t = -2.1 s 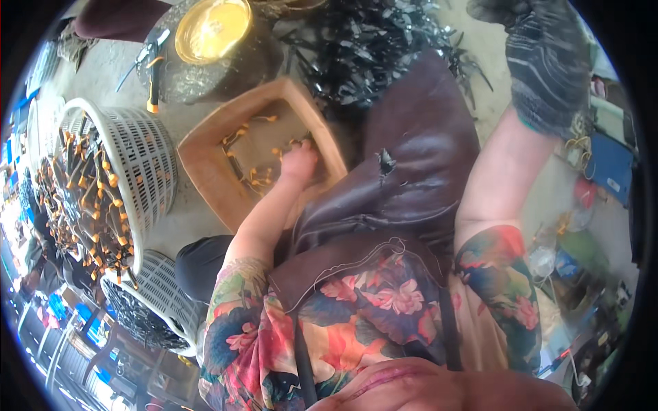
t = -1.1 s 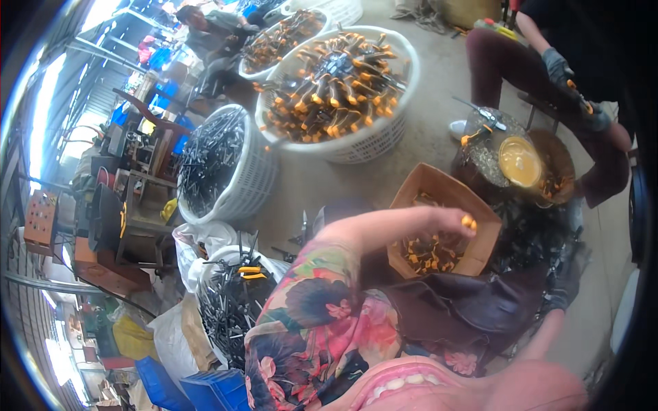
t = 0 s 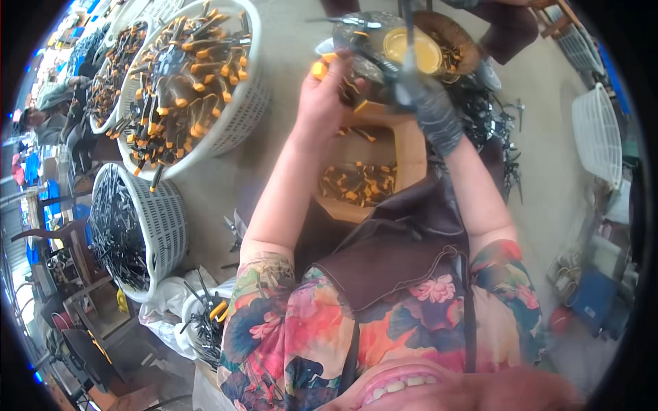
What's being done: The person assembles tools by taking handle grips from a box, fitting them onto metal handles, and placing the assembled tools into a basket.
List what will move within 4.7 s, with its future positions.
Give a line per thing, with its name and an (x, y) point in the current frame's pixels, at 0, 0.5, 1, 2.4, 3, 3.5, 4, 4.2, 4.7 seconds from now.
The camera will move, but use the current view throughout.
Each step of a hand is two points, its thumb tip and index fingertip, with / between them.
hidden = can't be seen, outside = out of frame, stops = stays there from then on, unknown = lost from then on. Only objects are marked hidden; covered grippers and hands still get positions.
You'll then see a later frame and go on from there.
metal shears: (403, 64) (448, 61) (437, 48) (447, 67) (444, 72) (416, 78) (410, 68) (416, 62) (445, 57)
black and orange handle grip: (344, 66) (360, 81) (382, 77) (361, 66) (352, 63) (382, 80) (362, 72) (377, 61) (432, 36)
black and orange handle grip: (337, 86) (345, 95) (369, 86) (350, 86) (345, 83) (370, 98) (345, 88) (355, 76) (360, 84)
left hand: (336, 56)/(349, 53) (343, 64)/(356, 66) (373, 64)/(377, 59) (344, 55)/(355, 56) (335, 56)/(350, 55) (367, 68)/(371, 68) (345, 58)/(339, 60) (361, 48)/(354, 49) (358, 67)/(362, 65)
right hand: (405, 75)/(394, 72) (456, 65)/(451, 50) (438, 59)/(447, 47) (463, 59)/(453, 58) (453, 71)/(449, 60) (415, 76)/(414, 64) (421, 87)/(435, 47) (416, 76)/(415, 39) (450, 66)/(445, 51)

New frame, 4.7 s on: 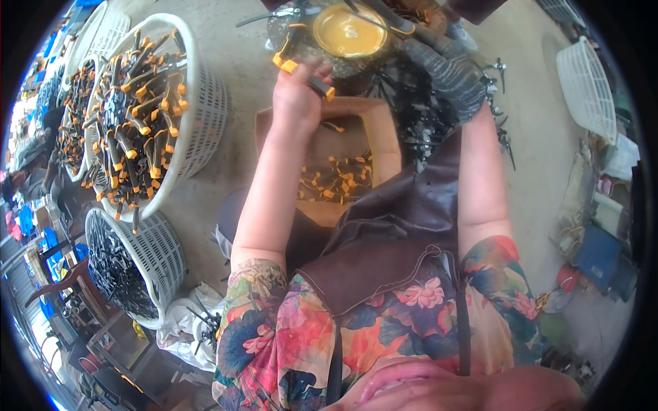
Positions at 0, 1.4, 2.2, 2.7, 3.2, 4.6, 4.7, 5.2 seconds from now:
metal shears: (403, 33) (403, 58) (376, 74) (360, 93) (105, 132) hidden hidden hidden
black and orange handle grip: (382, 10) (385, 15) (344, 32) (334, 68) (94, 154) hidden hidden hidden
black and orange handle grip: (311, 80) (299, 62) (333, 76) (316, 121) (104, 171) hidden hidden hidden
left hand: (304, 62)/(309, 58) (280, 55)/(298, 49) (309, 65)/(310, 69) (319, 123)/(312, 108) (114, 141)/(105, 147) (360, 166)/(355, 145) (353, 159)/(350, 133) (307, 83)/(313, 59)
right hand: (410, 43)/(402, 25) (415, 50)/(406, 35) (370, 70)/(369, 53) (369, 70)/(356, 60) (420, 45)/(406, 31) (394, 126)/(387, 101) (371, 148)/(368, 128) (476, 93)/(464, 68)

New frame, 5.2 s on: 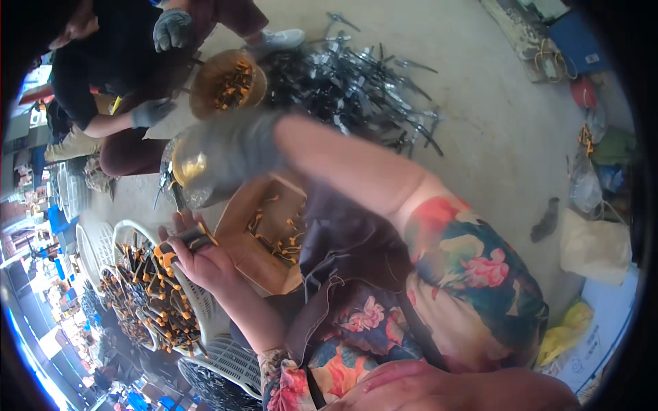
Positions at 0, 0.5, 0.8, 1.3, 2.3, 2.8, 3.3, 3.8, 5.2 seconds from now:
metal shears: hidden hidden (386, 75) (289, 53) (203, 154) (199, 149) (196, 178) (197, 193) (184, 190)
black and orange handle grip: (185, 237) (254, 216) (229, 232) (200, 217) (204, 192) (202, 198) (188, 213) (193, 215) (156, 166)
black and orange handle grip: (189, 249) (254, 229) (232, 245) (203, 231) (207, 206) (203, 213) (193, 228) (196, 229) (202, 217)
left hand: (173, 242)/(170, 223) (251, 228)/(244, 219) (233, 230)/(229, 219) (190, 217)/(194, 208) (193, 193)/(195, 188) (188, 199)/(192, 192) (176, 217)/(182, 209) (179, 217)/(184, 209) (184, 215)/(190, 206)
right hand: (205, 166)/(201, 150) (381, 72)/(393, 63) (395, 73)/(398, 68) (292, 49)/(293, 57) (202, 162)/(196, 153) (195, 140)/(199, 139) (191, 177)/(187, 165) (198, 193)/(190, 182) (168, 182)/(163, 178)

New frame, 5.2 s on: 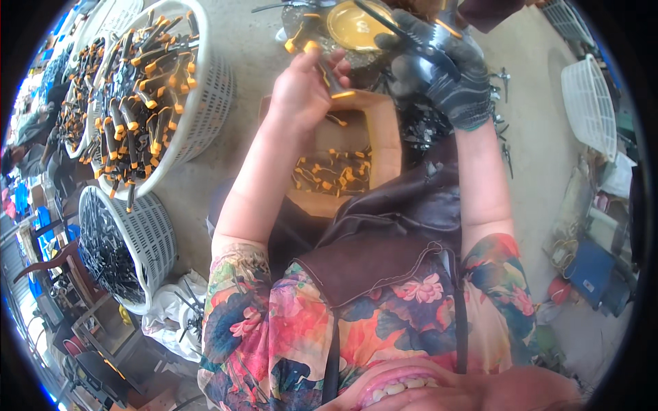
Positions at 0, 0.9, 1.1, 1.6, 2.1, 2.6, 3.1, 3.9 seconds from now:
metal shears: (427, 57) (418, 41) (409, 36) (396, 36) (410, 39) (410, 54) (398, 60) (384, 87)
black and orange handle grip: (448, 14) (411, 15) (400, 13) (375, 10) (418, 3) (416, 10) (385, 17) (345, 33)
black and orange handle grip: (327, 74) (329, 62) (331, 60) (335, 61) (330, 57) (308, 50) (308, 52) (343, 108)
left hand: (311, 51)/(330, 51) (320, 50)/(320, 42) (325, 49)/(323, 41) (329, 50)/(327, 42) (322, 48)/(322, 41) (287, 41)/(304, 39) (293, 40)/(301, 40) (348, 99)/(343, 97)
right hand: (454, 44)/(404, 16) (411, 43)/(413, 25) (402, 41)/(399, 26) (385, 37)/(382, 25) (423, 33)/(410, 30) (418, 50)/(410, 37) (402, 60)/(399, 42) (385, 61)/(376, 61)

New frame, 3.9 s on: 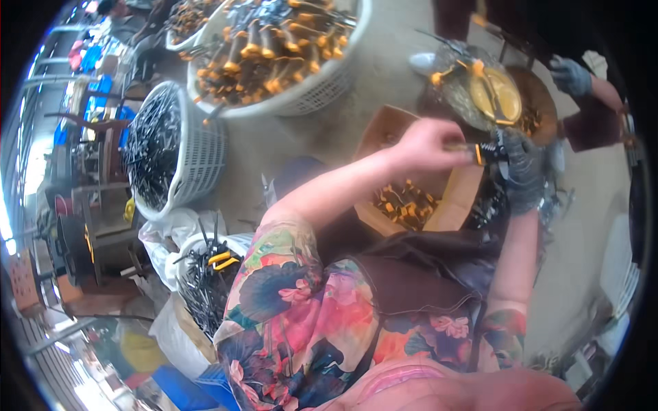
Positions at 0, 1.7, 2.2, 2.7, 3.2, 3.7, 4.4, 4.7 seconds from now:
metal shears: hidden hidden hidden hidden hidden (528, 221) (563, 123) (546, 133)
black and orange handle grip: hidden hidden (409, 178) (409, 201) (425, 177) (437, 156) (469, 88) (462, 101)
black and orange handle grip: hidden hidden hidden hidden (416, 178) (425, 161) (452, 98) (448, 106)
left hand: (467, 146)/(462, 142) (411, 200)/(421, 198) (405, 181)/(403, 178) (411, 211)/(406, 200) (415, 189)/(428, 158) (448, 154)/(446, 158) (470, 79)/(472, 77) (463, 89)/(462, 85)

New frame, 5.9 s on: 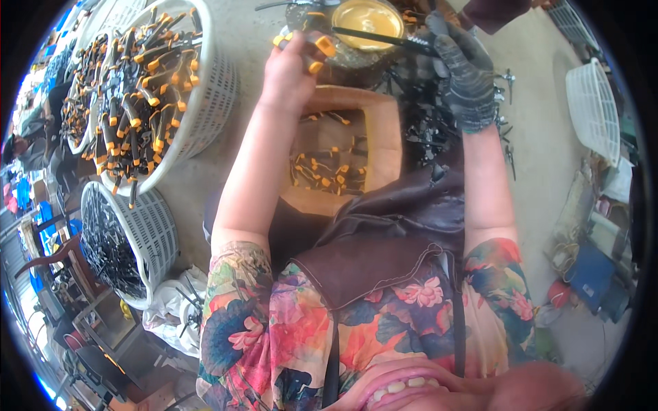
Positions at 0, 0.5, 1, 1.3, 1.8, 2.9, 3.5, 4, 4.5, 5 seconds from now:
metal shears: (426, 44) (412, 52) (379, 59) (392, 44) (423, 22) (419, 43) (410, 50) (387, 61) (383, 79) (103, 112)
black and orange handle grip: (313, 40) (312, 43) (341, 59) (333, 42) (441, 12) (418, 11) (410, 10) (378, 19) (340, 20) (83, 130)
black and orange handle grip: (299, 55) (299, 59) (327, 73) (303, 62) (322, 51) (330, 55) (309, 41) (331, 49) (336, 87) (100, 148)
left hand: (297, 34)/(307, 34) (294, 35)/(308, 35) (328, 47)/(326, 48) (306, 37)/(301, 34) (294, 30)/(321, 28) (319, 44)/(327, 42) (290, 34)/(306, 34) (318, 42)/(316, 44) (335, 91)/(325, 74) (107, 120)/(99, 123)
right hand: (438, 37)/(429, 24) (418, 46)/(416, 23) (376, 59)/(376, 39) (399, 31)/(394, 10) (424, 28)/(420, 11) (427, 34)/(416, 30) (424, 47)/(418, 30) (393, 60)/(388, 45) (382, 48)/(370, 53) (482, 32)/(465, 8)

